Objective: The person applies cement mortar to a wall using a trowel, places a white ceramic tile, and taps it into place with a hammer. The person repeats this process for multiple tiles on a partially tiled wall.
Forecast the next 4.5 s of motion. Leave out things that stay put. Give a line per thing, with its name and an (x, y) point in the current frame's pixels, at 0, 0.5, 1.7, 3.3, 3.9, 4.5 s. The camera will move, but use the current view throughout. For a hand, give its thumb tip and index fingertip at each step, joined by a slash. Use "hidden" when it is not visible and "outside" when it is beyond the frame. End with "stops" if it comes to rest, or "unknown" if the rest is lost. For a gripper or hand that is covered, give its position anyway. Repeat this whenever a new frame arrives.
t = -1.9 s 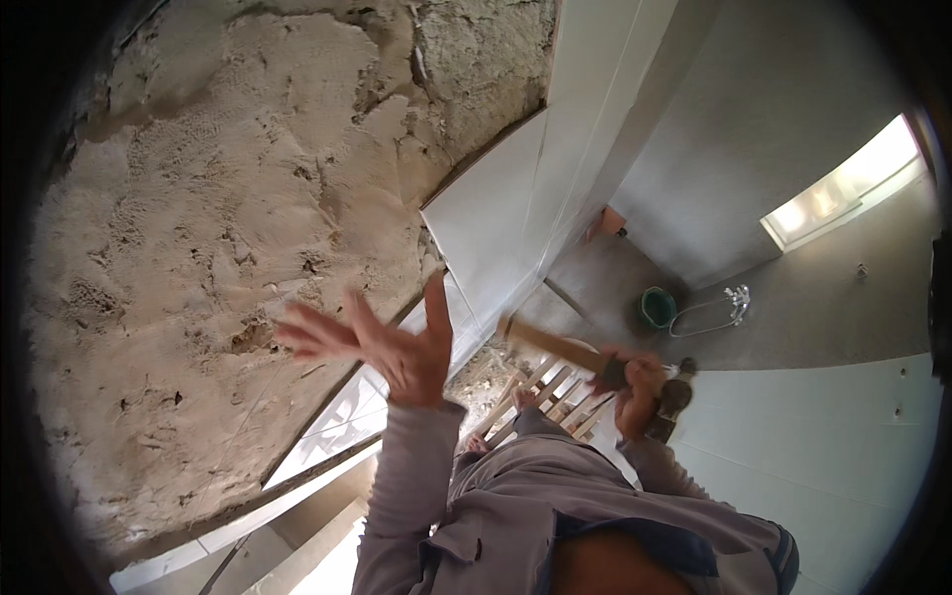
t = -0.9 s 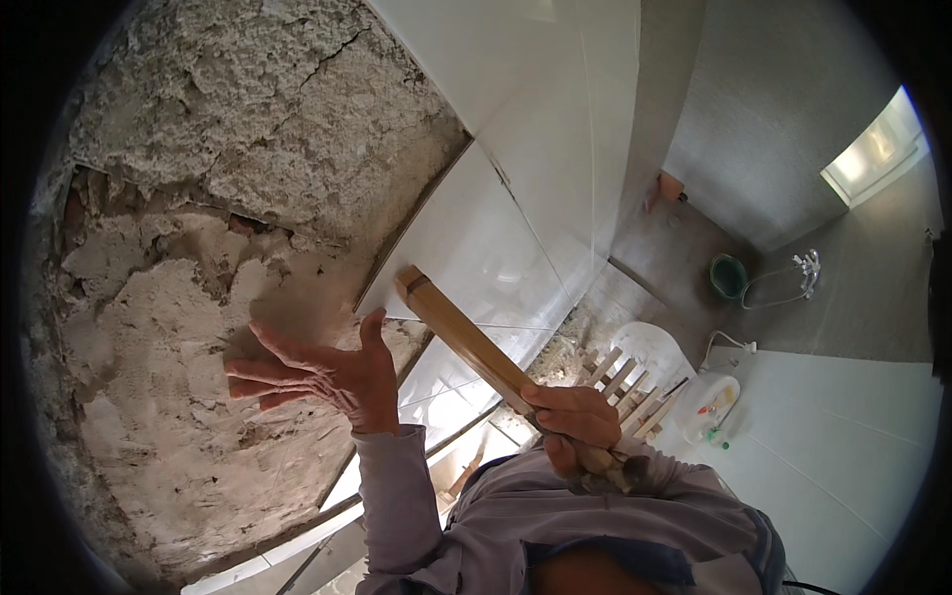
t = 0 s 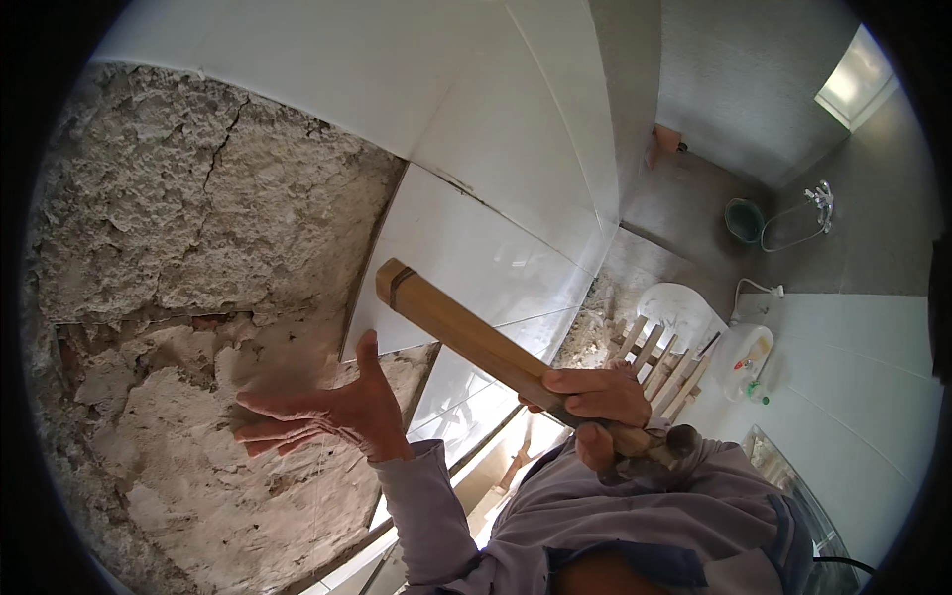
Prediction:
wooden-handled ball-peen hammer: (538, 384) (526, 386) (557, 339) (560, 341) (545, 357) (580, 344)
left hand: (369, 327)/(241, 396) (371, 328)/(239, 398) (408, 276)/(267, 215) (409, 282)/(335, 224) (396, 280)/(332, 228) (424, 277)/(378, 204)
right hand: (580, 430)/(571, 400) (569, 430)/(560, 403) (606, 378)/(589, 343) (608, 380)/(590, 344) (583, 395)/(569, 367) (595, 371)/(588, 343)

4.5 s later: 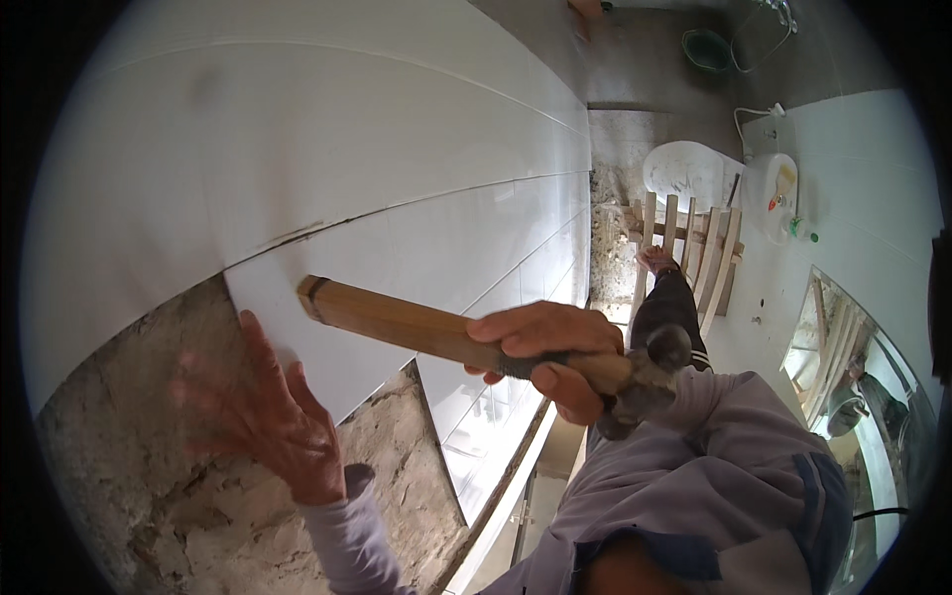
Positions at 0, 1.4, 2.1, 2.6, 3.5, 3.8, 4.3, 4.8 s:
wooden-handled ball-peen hammer: (498, 348) (512, 299) (519, 291) (536, 300) (527, 290) (537, 281) (532, 328) (544, 357)
left hand: (322, 348)/(243, 316) (315, 358)/(288, 248) (313, 355)/(285, 251) (362, 349)/(294, 252) (358, 320)/(352, 221) (355, 308)/(357, 213) (346, 309)/(388, 209) (324, 301)/(392, 217)
right hand: (535, 369)/(506, 344) (561, 315)/(533, 291) (568, 308)/(542, 283) (573, 308)/(551, 285) (558, 283)/(536, 262) (559, 287)/(533, 259) (556, 321)/(531, 301) (572, 353)/(548, 329)

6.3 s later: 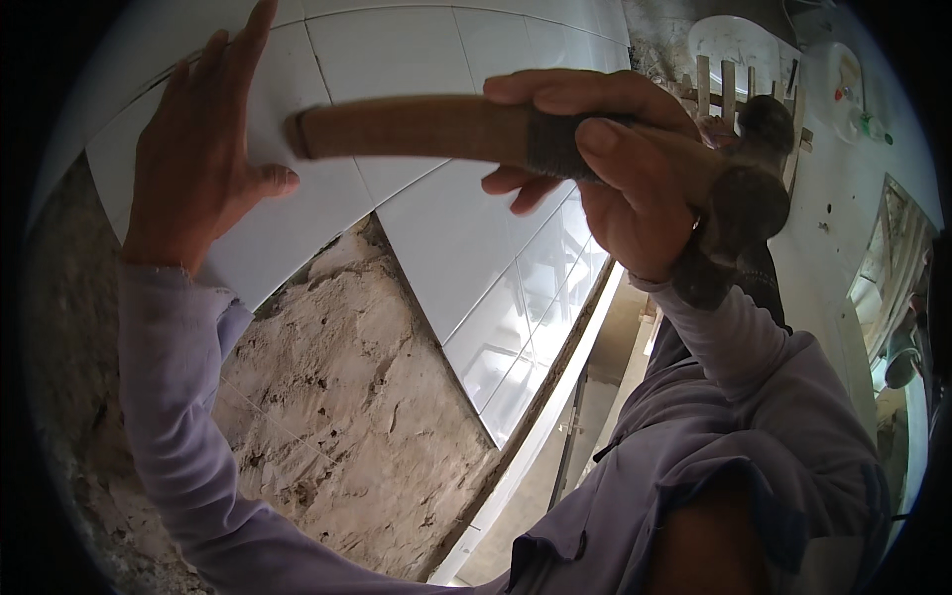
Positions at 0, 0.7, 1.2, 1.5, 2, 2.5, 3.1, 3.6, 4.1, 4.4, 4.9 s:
wooden-handled ball-peen hammer: (543, 140) (494, 177) (490, 175) (480, 157) (478, 191) (489, 188) (481, 190) (700, 154) (805, 210) (820, 176) (815, 196)
left hand: (258, 165)/outside (227, 214)/(235, 22) (249, 217)/(232, 21) (238, 215)/(226, 28) (244, 196)/(234, 24) (247, 216)/(223, 27) (234, 203)/(235, 25) (305, 166)/(270, 53) (283, 445)/(272, 438) (293, 393)/(303, 383) (254, 483)/(236, 537)
right hand: (624, 125)/(553, 84) (602, 166)/(526, 111) (620, 168)/(535, 108) (603, 168)/(520, 115) (591, 182)/(512, 136) (591, 174)/(511, 130) (568, 187)/(502, 141) (765, 110)/(714, 117) (832, 163)/(826, 171) (814, 136)/(816, 146) (793, 154)/(791, 159)

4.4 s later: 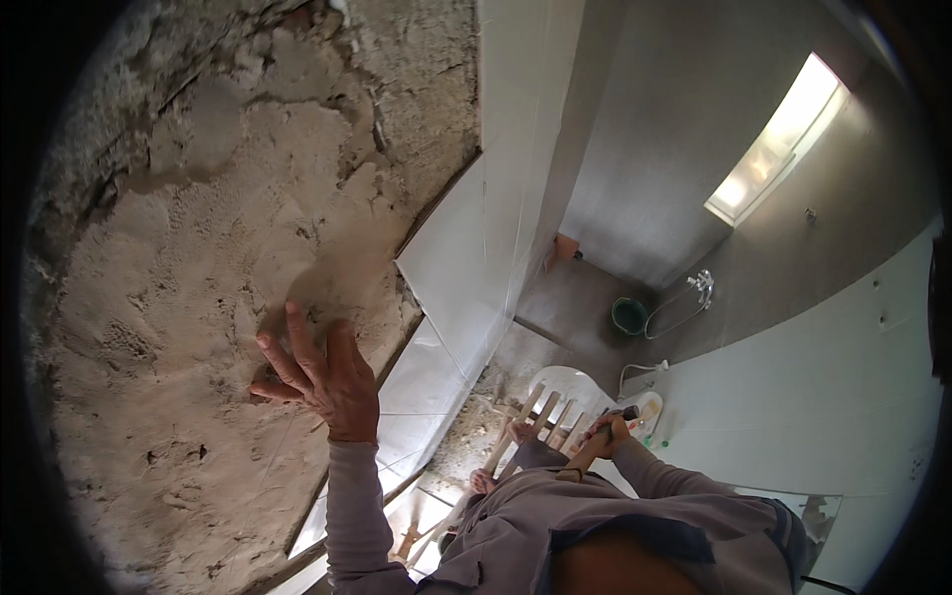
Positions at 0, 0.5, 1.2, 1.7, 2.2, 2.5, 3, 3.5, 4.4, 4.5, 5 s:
wooden-handled ball-peen hammer: (599, 440) (592, 458) (513, 516) (572, 366) (636, 270) (583, 266) (557, 263) (560, 259) (567, 268) (549, 273) (549, 277)
left hand: (349, 328)/(347, 332) (319, 321)/(200, 308) unknown
right hand: (602, 420)/(601, 425) (584, 435)/(581, 438) (513, 479)/(501, 491) (592, 339)/(583, 343) (668, 291)/(653, 273) (602, 277)/(592, 260) (579, 273)/(569, 258) (580, 270)/(569, 255) (588, 281)/(578, 263) (570, 281)/(557, 266) (570, 286)/(559, 269)

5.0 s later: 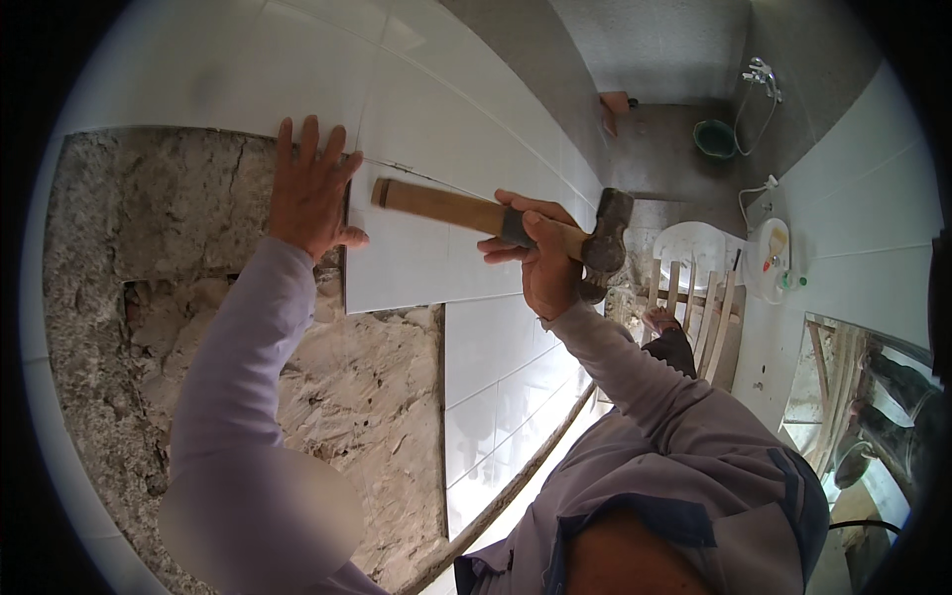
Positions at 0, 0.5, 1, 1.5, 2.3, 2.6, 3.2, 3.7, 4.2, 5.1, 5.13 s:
wooden-handled ball-peen hammer: (503, 220) (504, 211) (498, 220) (502, 220) (519, 206) (561, 221) (597, 242) (549, 282) (532, 288) (527, 280) (524, 283)
left hand: (361, 240)/(356, 153) (363, 240)/(356, 154) (363, 237)/(357, 154) (360, 230)/(356, 151) (347, 237)/(354, 150) (375, 265)/(381, 166) (442, 276)/(457, 198) (398, 206)/(403, 159) stops
right hand: (531, 216)/(512, 201) (536, 211)/(520, 195) (528, 216)/(509, 202) (543, 215)/(521, 196) (554, 198)/(529, 183) (587, 217)/(570, 201) (623, 240)/(609, 228) (569, 278)/(554, 263) (557, 282)/(539, 268) (548, 272)/(529, 259) (546, 275)/(527, 265)

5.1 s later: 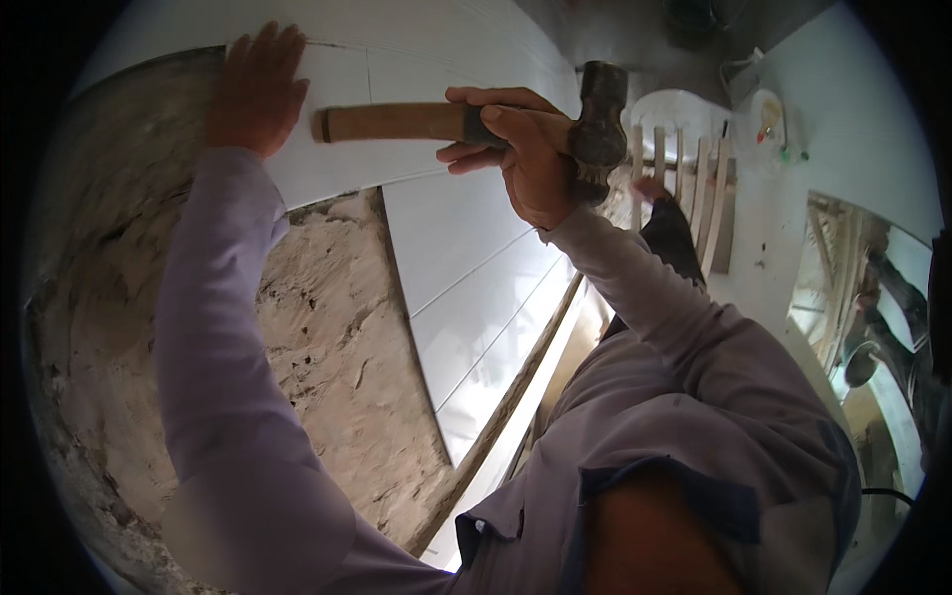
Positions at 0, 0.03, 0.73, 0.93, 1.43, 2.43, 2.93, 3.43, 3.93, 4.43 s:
wooden-handled ball-peen hammer: (469, 123) (465, 128) (732, 241) (677, 227) (626, 252) (669, 280) hidden hidden hidden hidden
left hand: (298, 78)/(300, 37) (296, 82)/(297, 39) (614, 404)/(603, 397) (607, 378)/(602, 371) (623, 295)/(631, 271) (699, 273)/(686, 283) (701, 280)/(684, 291) (589, 306)/(590, 290) (425, 236)/(451, 185) (322, 172)/(374, 95)
right hand: (496, 106)/(468, 98) (494, 110)/(467, 106) (688, 217)/(697, 219) (647, 236)/(657, 236) (640, 271)/(616, 258) (666, 270)/(664, 275) (654, 271)/(655, 279) (597, 245)/(597, 235) (334, 14)/(345, 8) (260, 11)/outside

